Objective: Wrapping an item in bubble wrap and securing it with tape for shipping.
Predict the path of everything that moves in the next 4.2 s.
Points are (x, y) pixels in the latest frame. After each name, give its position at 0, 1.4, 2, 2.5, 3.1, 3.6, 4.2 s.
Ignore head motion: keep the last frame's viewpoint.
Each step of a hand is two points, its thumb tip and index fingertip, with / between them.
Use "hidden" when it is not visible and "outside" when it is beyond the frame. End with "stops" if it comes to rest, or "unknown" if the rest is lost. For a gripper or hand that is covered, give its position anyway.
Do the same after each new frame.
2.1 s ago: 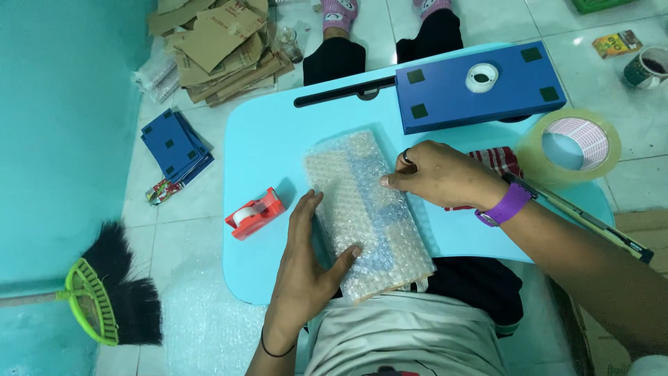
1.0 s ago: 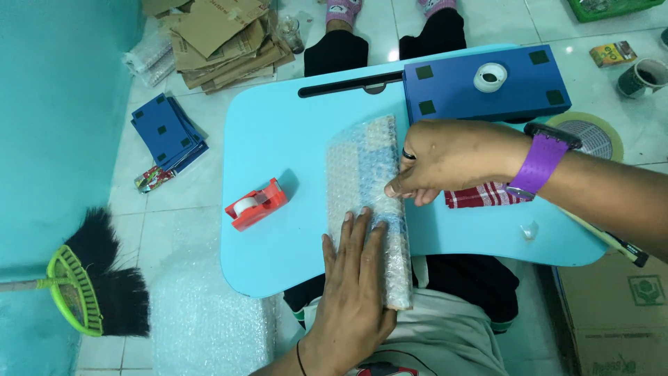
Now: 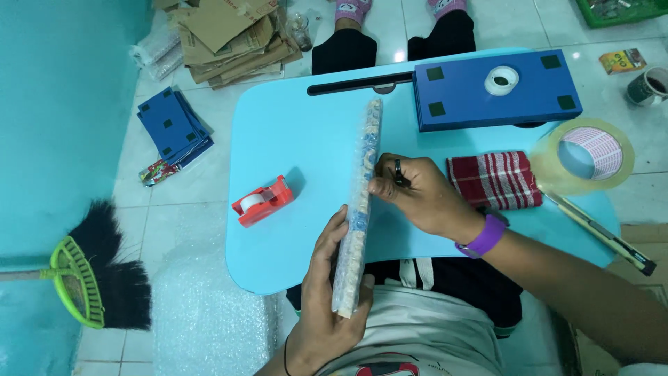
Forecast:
bubble-wrapped cardboard package: (358, 207) (391, 207) (342, 204) (326, 200) (337, 200) (341, 219) (381, 214)
red tape dispenser: (262, 202) (262, 202) (196, 214) (354, 275) (478, 228) (471, 219) (471, 219)
left hand: (362, 280)/(347, 224) (312, 250)/(282, 204) (203, 224)/(162, 206) (352, 301)/(333, 249) (351, 224)/(333, 171) (339, 196)/(316, 169) (326, 265)/(307, 217)
right hand: (369, 184)/(377, 195) (430, 214)/(420, 187) (357, 251)/(329, 224) (380, 306)/(392, 225) (476, 249)/(510, 205) (419, 304)/(407, 312) (389, 237)/(434, 271)

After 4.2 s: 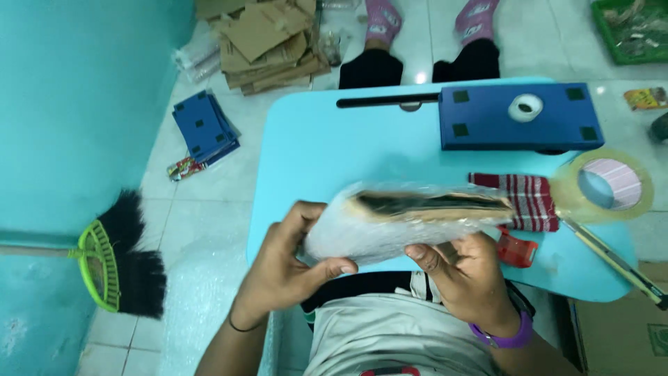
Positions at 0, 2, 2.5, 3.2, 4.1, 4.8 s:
bubble-wrapped cardboard package: (407, 223) (369, 228) (345, 193) (352, 176) (349, 179) (331, 162)
yellow utility knife: (612, 259) hidden hidden (454, 268) (420, 258) (385, 233)
left hand: (352, 267)/(337, 220) (322, 223)/(281, 213) (302, 210)/(250, 163) (346, 208)/(321, 174) (339, 226)/(301, 179) (292, 182)/(288, 168)

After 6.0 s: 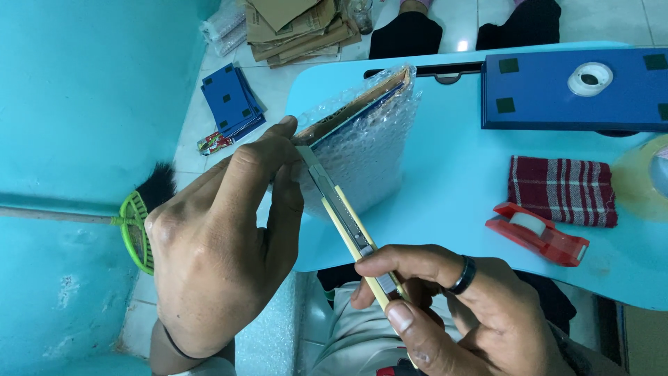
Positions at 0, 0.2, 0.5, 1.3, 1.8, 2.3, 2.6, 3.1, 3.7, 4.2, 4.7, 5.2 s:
bubble-wrapped cardboard package: (355, 143) (356, 143) (355, 141) (353, 134) (356, 134) (371, 178) (382, 195) (356, 200) (349, 172) (358, 187) (360, 187) (396, 229)
yellow utility knife: (357, 240) (353, 232) (354, 228) (345, 227) (342, 224) (414, 203) (525, 184) (464, 123) (555, 158) (543, 217) (485, 220) (530, 231)
left hand: (280, 171)/(289, 149) (285, 171)/(292, 156) (281, 164)/(285, 151) (270, 160)/(278, 147) (271, 163)/(276, 152) (364, 241)/(269, 124) (378, 237)/(354, 174) (301, 192)/(299, 159) (265, 119)/(280, 118) (372, 218)/(362, 169) (365, 268)/(388, 214) (371, 270)/(391, 246)
right hand: (389, 304)/(362, 268) (382, 292)/(352, 259) (386, 290)/(355, 258) (376, 282)/(344, 260) (374, 277)/(340, 254) (436, 273)/(421, 248) (492, 262)/(466, 246) (424, 198)/(425, 151) (525, 226)/(519, 187) (526, 259)/(560, 207) (483, 254)/(491, 211) (523, 267)/(539, 228)

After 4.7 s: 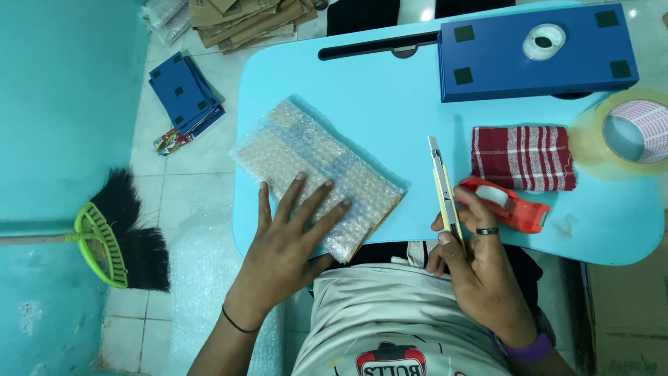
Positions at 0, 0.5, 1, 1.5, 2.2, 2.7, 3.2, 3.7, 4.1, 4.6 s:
bubble-wrapped cardboard package: (318, 178) (346, 224) (336, 146) (289, 145) (304, 144) (326, 144) (311, 123) (353, 215) (367, 187) (371, 153)
red tape dispenser: (503, 205) (503, 205) (503, 205) (518, 188) (523, 183) stops
yellow utility knife: (446, 198) (488, 205) (484, 209) (476, 185) (385, 174) (410, 155) (453, 137) (474, 183) (475, 201) (483, 204)
red plaid cloth: (522, 158) (522, 158) (522, 158) (521, 144) (518, 136) stops
left hand: (333, 259)/(348, 203) (321, 271)/(344, 241) (262, 69)/(299, 56) (270, 73)/(301, 87) (265, 80)/(289, 88) (224, 82)/(264, 69) (227, 103)/(233, 73) (351, 272)/(340, 285) (355, 271)/(385, 217) (377, 264)/(391, 184)
right hand: (445, 233)/(451, 189) (483, 242)/(497, 201) (480, 243)/(490, 207) (472, 213)/(474, 182) (344, 290)/(362, 176) (392, 214)/(384, 164) (409, 192)/(420, 139) (451, 227)/(441, 188) (455, 240)/(449, 209) (476, 241)/(453, 220)

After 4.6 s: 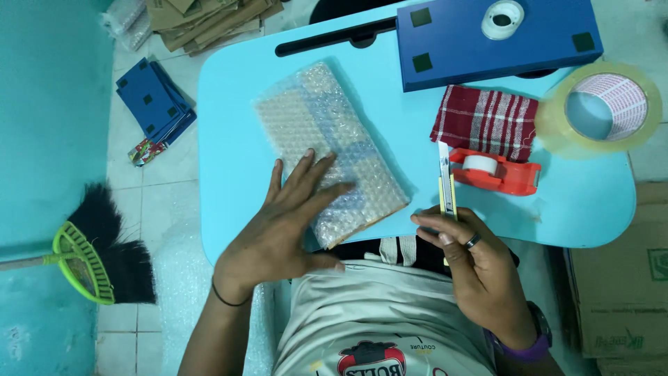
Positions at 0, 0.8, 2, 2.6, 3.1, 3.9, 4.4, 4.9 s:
bubble-wrapped cardboard package: (331, 155) (330, 155) (349, 138) (344, 132) (344, 137) stops
yellow utility knife: (448, 198) (474, 196) (350, 217) (387, 197) (379, 226) (375, 226) (414, 188) (376, 186)
left hand: (347, 268)/(354, 185) (376, 181)/(389, 148) (362, 186)/(369, 149) (340, 234)/(326, 165) (330, 232)/(320, 170) (328, 225)/(309, 169) (333, 234)/(294, 168) outside/(353, 366)
right hand: (442, 238)/(420, 217) (455, 238)/(431, 215) (409, 227)/(381, 212) (394, 220)/(406, 175) (401, 223)/(388, 181) (402, 213)/(390, 180) (421, 186)/(439, 184) (416, 180)/(426, 165)

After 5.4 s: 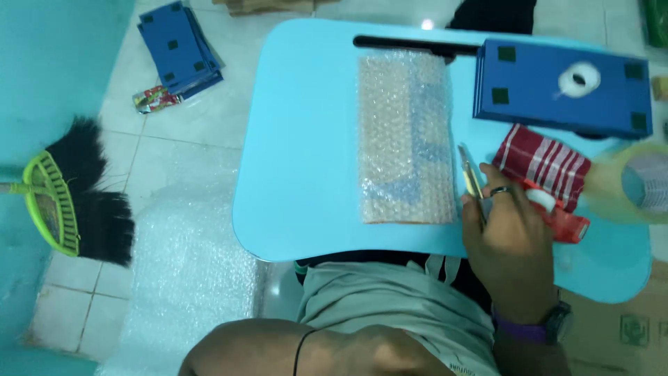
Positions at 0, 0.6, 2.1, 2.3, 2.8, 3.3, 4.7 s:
bubble-wrapped cardboard package: (406, 138) (402, 130) (434, 83) (417, 74) (422, 78) (425, 86) (462, 139)
yellow utility knife: (474, 186) (547, 226) stops
left hand: (422, 359)/(438, 371) (382, 138)/(355, 109) (403, 70)/outside (361, 63)/(383, 59) (399, 87)/(407, 61) (409, 55)/(405, 42) (450, 171)/(451, 120)
right hand: (469, 197)/(484, 167) (421, 196)/(451, 150) (503, 92)/(500, 82) (489, 100)/(458, 110) (517, 66)/(490, 48) (493, 80)/(470, 111) (508, 156)/(550, 120)

